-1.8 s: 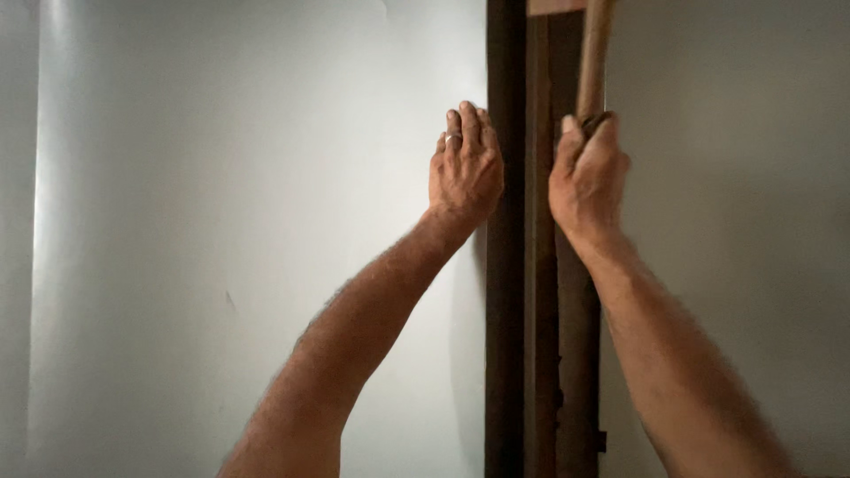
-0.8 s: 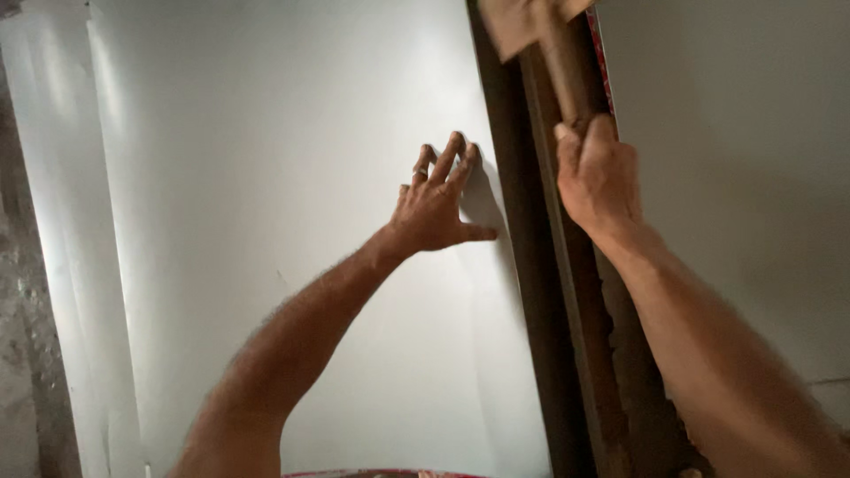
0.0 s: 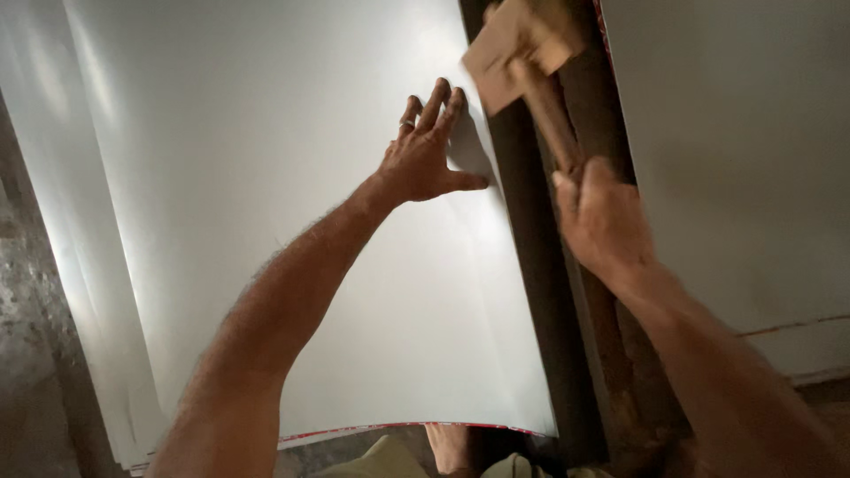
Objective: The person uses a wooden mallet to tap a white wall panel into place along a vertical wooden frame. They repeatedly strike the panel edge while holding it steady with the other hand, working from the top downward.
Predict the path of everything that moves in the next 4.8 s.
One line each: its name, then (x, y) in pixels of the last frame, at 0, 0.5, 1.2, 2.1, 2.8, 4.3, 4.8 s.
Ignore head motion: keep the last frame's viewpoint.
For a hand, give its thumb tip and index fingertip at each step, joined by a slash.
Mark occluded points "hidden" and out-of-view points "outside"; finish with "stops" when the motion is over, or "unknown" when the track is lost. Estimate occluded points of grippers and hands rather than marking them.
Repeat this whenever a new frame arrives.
wooden mallet: (527, 69) (566, 138) (581, 235) (606, 371) (598, 473) hidden hidden
white metal sheet with red edge: (305, 193) (310, 187) (322, 191) (354, 232) (364, 229) (370, 244) (385, 233)
left hand: (481, 189)/(458, 92) (482, 190)/(456, 93) (483, 192)/(459, 95) (484, 201)/(480, 118) (479, 198)/(469, 112) (280, 383)/(265, 364) (223, 378)/(194, 384)
right hand: (561, 180)/(584, 191) (582, 248)/(603, 265) (607, 343)/(626, 354) (647, 459)/(674, 450) outside (467, 417)/(460, 402) (503, 376)/(505, 364)

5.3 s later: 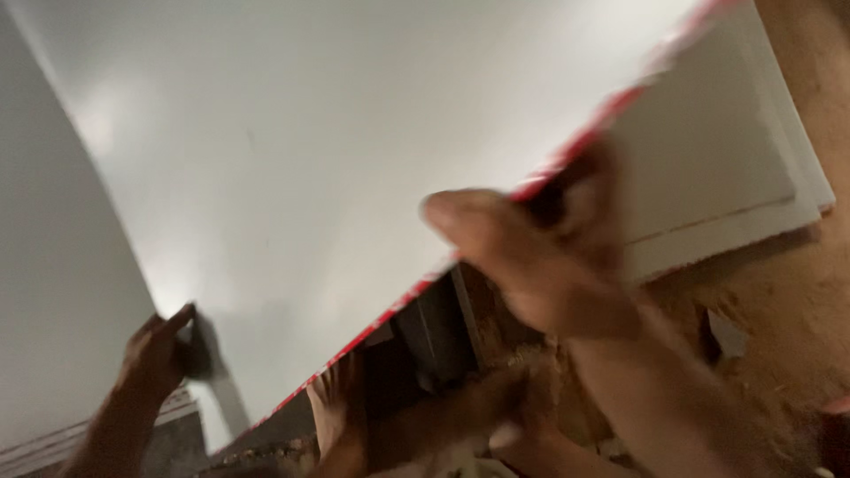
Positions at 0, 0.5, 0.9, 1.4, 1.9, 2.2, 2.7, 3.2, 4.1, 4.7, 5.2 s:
wooden mallet: hidden (606, 327) (606, 327) (606, 327) (606, 327) (606, 327) (606, 327) (606, 327) (606, 327) (606, 327) (629, 343)
white metal sheet with red edge: (319, 146) (612, 126) (613, 140) (494, 168) stops
white metal sheet with red edge: (53, 266) (53, 266) (53, 266) (53, 266) (53, 266) (160, 301) (139, 277) (99, 217) (191, 192) (171, 178) (237, 192)
left hand: (185, 307)/(194, 320) (435, 154)/(431, 162) (378, 285)/(383, 281) (253, 352)/(268, 349) (254, 359)/(265, 354) (245, 361)/(261, 373) (244, 356)/(258, 359) (203, 356)/(219, 363) (290, 381)/(311, 392) (302, 374)/(292, 370) (388, 283)/(397, 258)
right hand: (495, 206)/(485, 201) (615, 233)/(632, 219) (586, 235)/(583, 242) (546, 233)/(544, 234) (371, 303)/(369, 270) (378, 286)/(383, 275) (378, 288)/(374, 293) (374, 240)/(366, 259) (390, 229)/(414, 248) (378, 221)/(401, 227) (614, 372)/(650, 364)

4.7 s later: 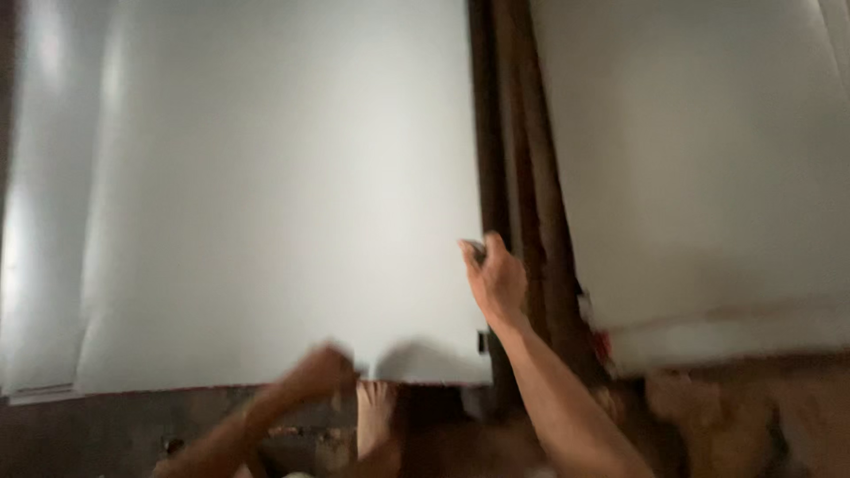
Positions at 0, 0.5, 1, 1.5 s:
wooden mallet: (691, 405) (690, 420) (671, 392) (541, 390)
white metal sheet with red edge: (292, 173) (370, 202) (310, 255) (307, 244)
left hand: (361, 373)/(350, 367) (461, 306)/(473, 284) stops
right hand: (462, 245)/(482, 255) (669, 447)/(712, 449) outside outside

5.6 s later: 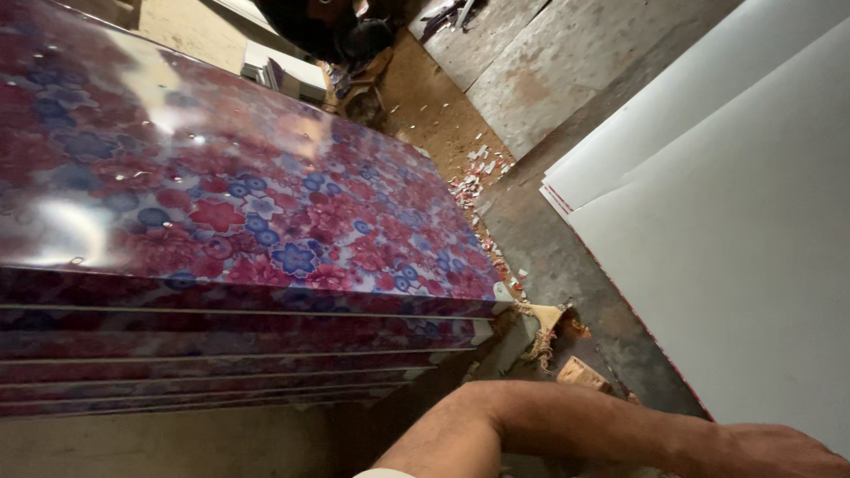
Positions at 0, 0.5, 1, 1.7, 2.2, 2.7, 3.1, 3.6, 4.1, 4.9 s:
white metal sheet with red edge: (744, 239) (744, 239) (744, 239) (744, 239) outside outside outside outside outside outside

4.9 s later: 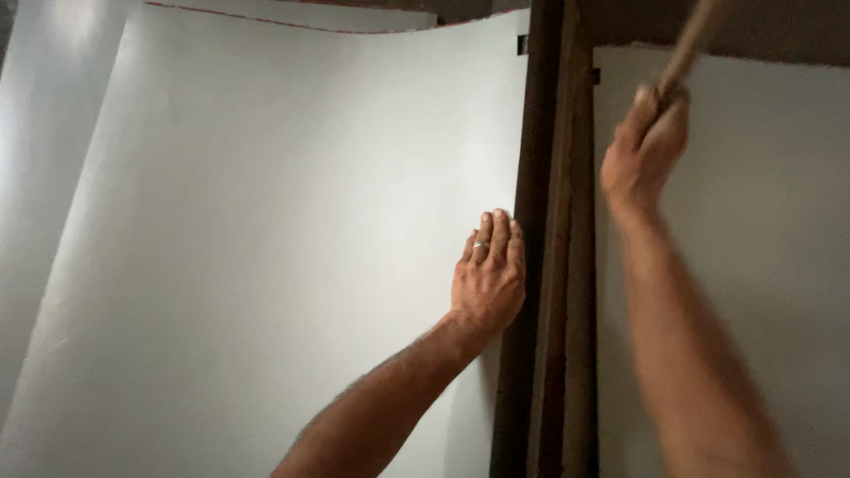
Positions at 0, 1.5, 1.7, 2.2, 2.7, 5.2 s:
wooden mallet: (701, 27) (668, 91) (590, 80) (577, 101) (627, 157) hidden
white metal sheet with red edge: (292, 266) (285, 266) (287, 263) (283, 264) (276, 265) (356, 288)
left hand: (512, 259)/(511, 220) (503, 255)/(503, 217) (503, 253)/(503, 214) (504, 250)/(509, 212) (507, 247)/(508, 209) (597, 274)/(556, 187)
right hand: (633, 98)/(628, 108) (607, 150)/(578, 169) (581, 161)/(569, 174) (600, 186)/(598, 199) (606, 251)/(597, 265) (651, 246)/(640, 259)

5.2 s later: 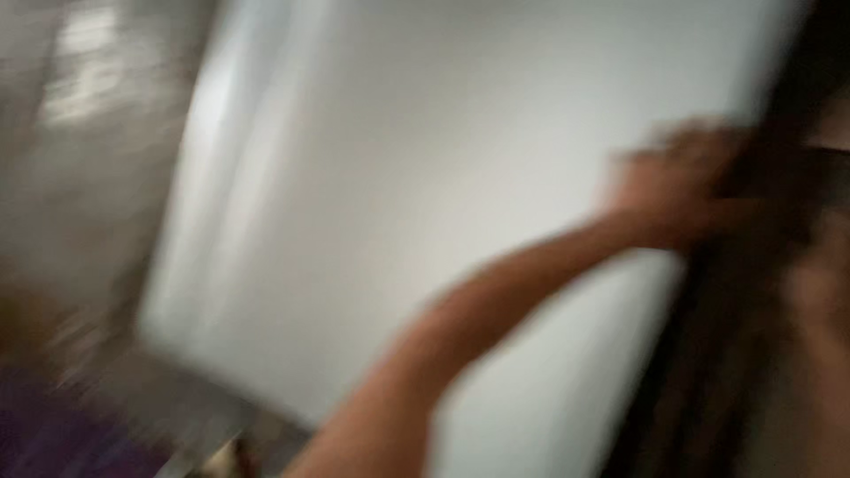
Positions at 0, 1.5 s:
white metal sheet with red edge: (478, 199) (443, 184)
left hand: (769, 220)/(740, 109) (645, 297)/(690, 180)
right hand: outside/(838, 222) (783, 311)/(775, 334)

